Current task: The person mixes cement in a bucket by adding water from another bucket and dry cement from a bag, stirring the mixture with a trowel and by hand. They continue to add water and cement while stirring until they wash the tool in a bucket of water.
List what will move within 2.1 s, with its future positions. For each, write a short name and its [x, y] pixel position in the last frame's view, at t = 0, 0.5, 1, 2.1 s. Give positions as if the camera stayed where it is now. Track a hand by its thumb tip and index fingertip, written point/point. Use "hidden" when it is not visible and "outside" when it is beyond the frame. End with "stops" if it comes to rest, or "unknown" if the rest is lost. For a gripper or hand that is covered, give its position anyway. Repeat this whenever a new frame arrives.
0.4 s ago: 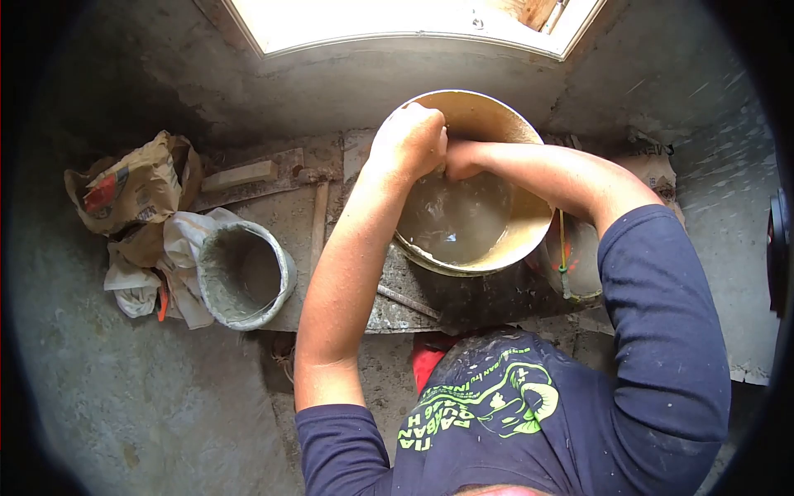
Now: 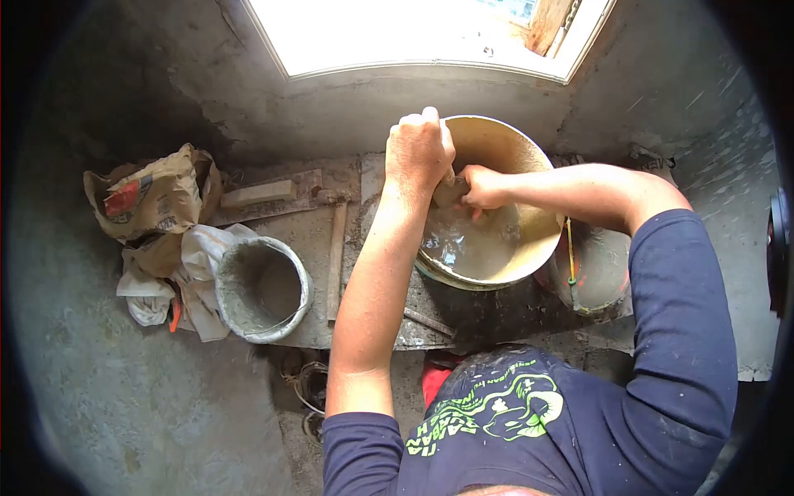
left hand: [442, 126]/[433, 131] [462, 152]/[450, 149] [433, 213]/[435, 210] [428, 212]/[431, 211]
right hand: [460, 205]/[455, 196] [464, 224]/[450, 215] [464, 220]/[452, 212] [449, 239]/[440, 232]

